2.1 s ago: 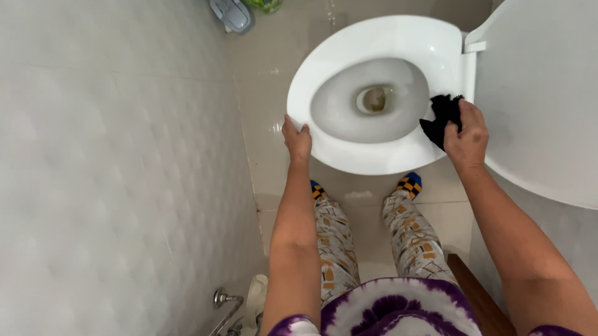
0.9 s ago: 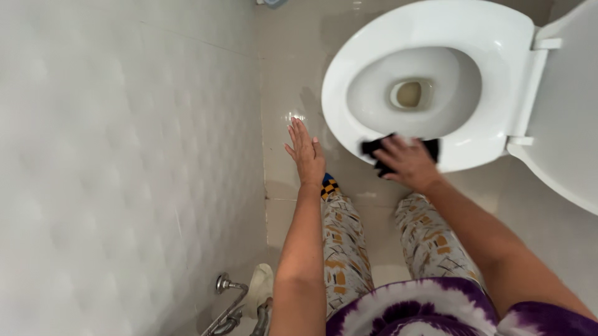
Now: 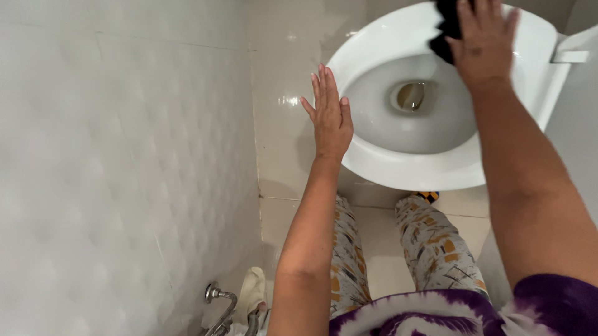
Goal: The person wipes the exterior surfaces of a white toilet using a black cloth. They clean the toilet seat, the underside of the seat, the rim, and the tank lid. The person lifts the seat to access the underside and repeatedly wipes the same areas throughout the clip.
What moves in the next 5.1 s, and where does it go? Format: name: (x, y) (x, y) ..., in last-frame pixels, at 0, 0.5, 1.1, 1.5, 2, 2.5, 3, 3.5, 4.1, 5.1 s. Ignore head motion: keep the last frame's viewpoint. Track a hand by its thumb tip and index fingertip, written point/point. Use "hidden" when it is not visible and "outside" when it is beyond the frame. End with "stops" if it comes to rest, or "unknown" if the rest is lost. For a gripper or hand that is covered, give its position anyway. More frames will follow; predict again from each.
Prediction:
black cloth: (450, 28) (477, 118) (489, 161) outside outside outside outside outside (570, 160) outside
left hand: (342, 97)/(326, 69) (382, 132)/(373, 101) (399, 166)/(396, 131) (454, 168)/(462, 123) (475, 134)/(488, 91) (478, 149)/(494, 108) (508, 168)/(529, 132) (526, 198)/(552, 164) (465, 189)/(484, 162) (566, 250)/outside
right hand: (451, 43)/(467, 5) (469, 137)/(476, 106) (497, 175)/(498, 160) outside outside outside (588, 138)/outside outside (538, 192)/(557, 165) outside

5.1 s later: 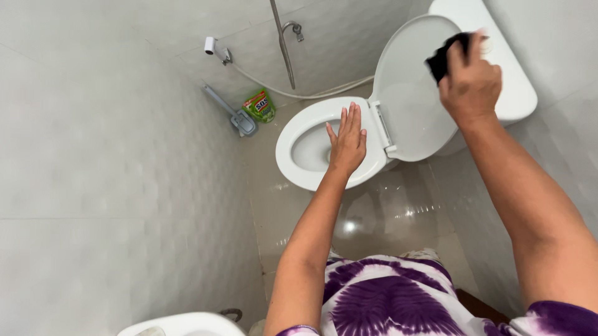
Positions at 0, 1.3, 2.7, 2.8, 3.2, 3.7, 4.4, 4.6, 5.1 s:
black cloth: (450, 56) (351, 132) (318, 170) (304, 163) (342, 134) (363, 113) (326, 115) (299, 139) (300, 131)
white toilet seat lid: (420, 89) (335, 133) stops
left hand: (361, 131)/(357, 106) (296, 145)/(279, 140) (283, 174)/(269, 171) (285, 172)/(272, 166) (303, 168)/(293, 160) (294, 161)/(287, 155) (280, 154)/(272, 146) (279, 156)/(270, 148) (279, 159)/(270, 152)
right hand: (453, 78)/(457, 49) (352, 122)/(350, 124) (317, 185)/(312, 167) (303, 181)/(298, 163) (337, 152)/(341, 134) (355, 121)/(368, 105) (327, 119)/(332, 110) (302, 157)/(297, 140) (300, 149)/(302, 132)

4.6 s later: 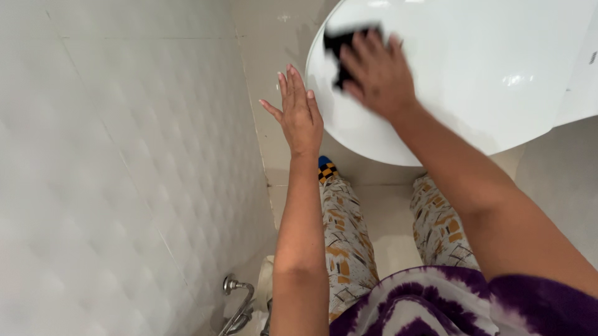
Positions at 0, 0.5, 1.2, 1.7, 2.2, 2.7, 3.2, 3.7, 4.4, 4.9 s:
black cloth: (350, 51) (353, 23) (557, 54) (579, 20) (546, 57) (560, 16) (562, 44) (525, 114) (590, 158) outside
left hand: (308, 91)/(292, 69) (310, 99)/(292, 80) (473, 82)/(480, 49) (504, 108)/(519, 50) (494, 115)/(507, 58) (497, 117)/(509, 59) (497, 112)/(512, 54) (492, 110)/(509, 53) (496, 154)/(525, 107) outside
right hand: (350, 89)/(348, 53) (346, 64)/(358, 24) (543, 74)/(574, 45) (536, 64)/(557, 29) (535, 84)/(526, 64) (563, 36)/outside (557, 77)/(568, 36) (508, 140)/(511, 125) outside outside

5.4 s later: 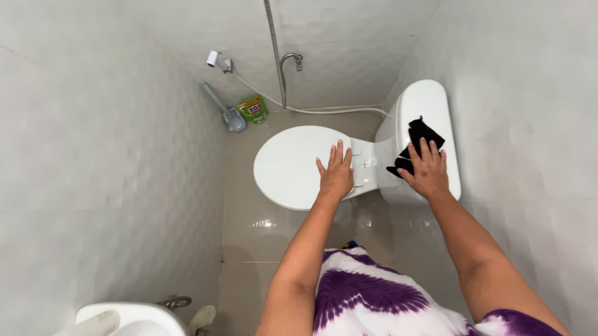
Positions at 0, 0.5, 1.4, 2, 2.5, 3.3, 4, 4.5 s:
black cloth: (418, 145) (410, 126) (427, 102) (435, 168) (408, 144) (403, 90) (432, 137) (423, 168)
left hand: (350, 171)/(349, 150) (357, 163)/(359, 142) (362, 151)/(363, 135) (346, 178)/(351, 163) (341, 174)/(346, 159) (374, 135)/(376, 122) (368, 175)/(375, 160) (354, 188)/(362, 172)
right hand: (398, 172)/(410, 144) (390, 158)/(398, 128) (418, 112)/(434, 94) (415, 187)/(441, 166) (391, 170)/(402, 143) (395, 96)/(409, 76) (423, 151)/(443, 135) (399, 192)/(422, 166)

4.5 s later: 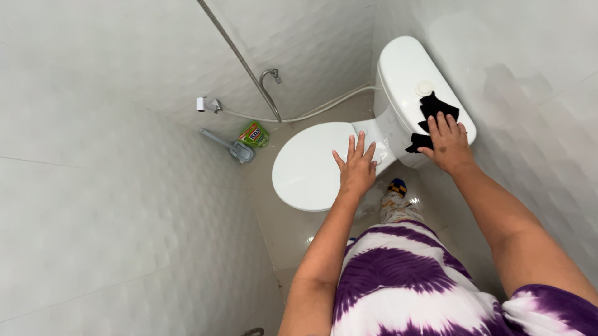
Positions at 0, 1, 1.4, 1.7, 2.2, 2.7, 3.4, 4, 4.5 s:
black cloth: (433, 119) (389, 55) (417, 67) (441, 102) (427, 118) (386, 78) (407, 62) (440, 120) (402, 106)
left hand: (373, 163)/(374, 145) (373, 114)/(370, 100) (379, 128)/(377, 113) (387, 153)/(387, 138) (371, 164)/(371, 147) (361, 135)/(355, 115) (370, 130)/(363, 110) (383, 163)/(380, 142) (367, 155)/(362, 134)
right hand: (419, 151)/(431, 117) (383, 69)/(389, 45) (416, 82)/(423, 63) (438, 120)/(449, 98) (416, 148)/(423, 117) (381, 100)/(378, 77) (403, 76)/(409, 55) (427, 140)/(442, 114) (400, 131)/(398, 103)

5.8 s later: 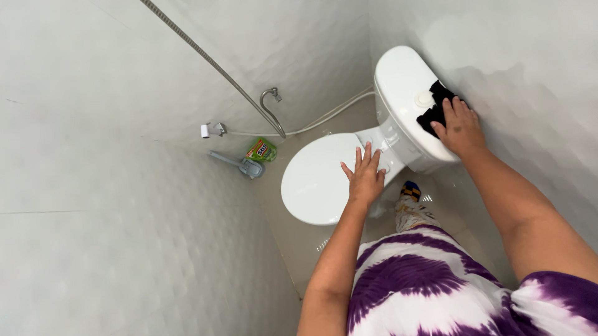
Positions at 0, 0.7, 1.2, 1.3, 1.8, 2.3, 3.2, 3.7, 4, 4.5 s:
black cloth: (439, 107) (404, 116) (380, 79) (379, 75) (418, 81) (432, 126) (385, 84) (408, 121) (451, 136) (452, 132)
left hand: (382, 172)/(378, 151) (371, 172)/(366, 153) (371, 134)/(364, 118) (372, 131)/(365, 115) (375, 152)/(370, 135) (385, 183)/(383, 164) (368, 143)/(362, 128) (390, 168)/(386, 148) (406, 190)/(404, 169) (415, 186)/(411, 166)
right hand: (433, 123)/(446, 99) (404, 139)/(399, 113) (380, 97)/(376, 72) (379, 90)/(378, 66) (420, 92)/(429, 71) (422, 152)/(432, 120) (382, 105)/(380, 78) (408, 146)/(405, 118) (445, 157)/(452, 131) (446, 151)/(456, 125)

